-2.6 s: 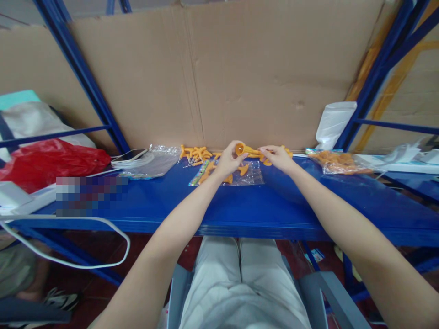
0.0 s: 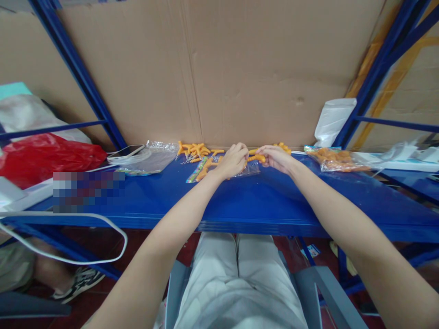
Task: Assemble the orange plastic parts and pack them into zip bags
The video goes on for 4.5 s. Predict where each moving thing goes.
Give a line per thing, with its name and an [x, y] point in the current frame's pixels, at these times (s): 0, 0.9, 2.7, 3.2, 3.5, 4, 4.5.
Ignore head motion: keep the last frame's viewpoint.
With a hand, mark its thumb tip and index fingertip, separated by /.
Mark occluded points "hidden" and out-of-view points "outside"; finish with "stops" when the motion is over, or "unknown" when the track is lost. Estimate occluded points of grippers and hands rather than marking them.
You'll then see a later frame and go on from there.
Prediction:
assembled orange corkscrew: [253, 152] [253, 152] [253, 152] [237, 153] [238, 151] [236, 153] [234, 144]
left hand: [242, 156]/[247, 161] [246, 158]/[252, 156] [235, 163]/[232, 158] [234, 164]/[233, 159] [234, 164]/[233, 159] [234, 165]/[233, 160] [230, 156]/[234, 156]
right hand: [257, 153]/[258, 152] [241, 173]/[239, 165] [252, 149]/[251, 143] [245, 157]/[243, 156] [250, 155]/[244, 152] [245, 158]/[239, 151] [245, 140]/[242, 145]

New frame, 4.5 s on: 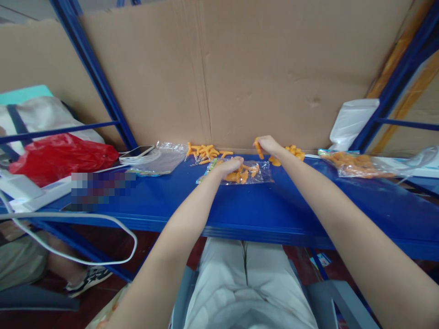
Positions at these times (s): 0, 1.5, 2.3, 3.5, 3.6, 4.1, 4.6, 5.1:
clear zip bag with colorful header: [239, 174] [238, 172] [237, 173] [236, 174] [236, 174] [240, 175] [238, 185] [239, 187]
left hand: [240, 158]/[244, 158] [230, 157]/[232, 157] [233, 159]/[237, 158] [232, 162]/[233, 162] [233, 158]/[233, 156] [240, 167]/[239, 168] [234, 163]/[233, 169] [235, 172]/[234, 173]
right hand: [256, 142]/[252, 147] [259, 173]/[257, 172] [256, 176]/[249, 173] [254, 181]/[247, 178] [254, 179]/[244, 178] [254, 169]/[254, 175] [263, 168]/[268, 172] [261, 167]/[265, 171]

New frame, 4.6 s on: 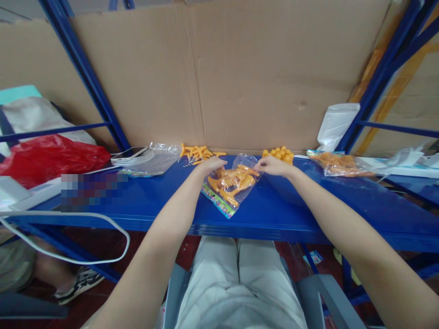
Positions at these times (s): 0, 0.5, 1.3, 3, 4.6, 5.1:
left hand: [226, 163]/[226, 169] [227, 172]/[226, 173] [234, 163]/[233, 167] [236, 162]/[240, 160] [223, 165]/[225, 167] unknown
right hand: [254, 168]/[258, 172] [252, 167]/[255, 171] [248, 165]/[250, 169] [242, 157]/[237, 167] [254, 161]/[258, 168] [252, 161]/[252, 160]

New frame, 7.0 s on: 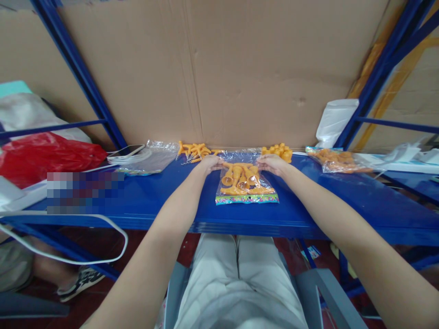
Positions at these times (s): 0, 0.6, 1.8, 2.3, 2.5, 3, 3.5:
clear zip bag with colorful header: [244, 180] [244, 180] [249, 183] [252, 182] stops
left hand: [222, 163]/[224, 158] [225, 162]/[224, 158] [228, 165]/[229, 163] [224, 164]/[232, 167] [234, 160]/[234, 164] [242, 163]/[237, 165] [247, 166]/[251, 166]
right hand: [256, 160]/[258, 160] [252, 158]/[256, 162] [259, 165]/[260, 164] [265, 165]/[260, 166] [266, 162]/[259, 166] [252, 164]/[249, 163] [258, 170]/[250, 175]

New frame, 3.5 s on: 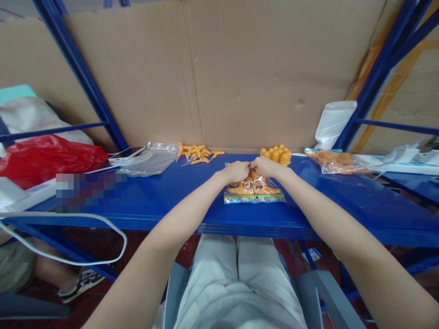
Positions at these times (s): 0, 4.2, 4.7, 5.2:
clear zip bag with colorful header: [253, 186] hidden hidden [341, 156]
left hand: [246, 167]/[250, 168] [211, 147]/[221, 153] [220, 154]/[225, 158] [227, 166]/[223, 160]

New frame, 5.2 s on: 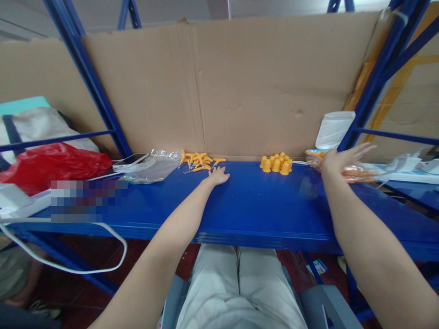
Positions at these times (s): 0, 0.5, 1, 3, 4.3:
orange T-handle with metal screw: [199, 168] [199, 168] hidden [235, 173] [241, 172]
right hand: [338, 151]/[368, 147] [303, 147]/[314, 123] [294, 148]/[293, 128] [265, 176]/[266, 174] [259, 174]/[254, 169]

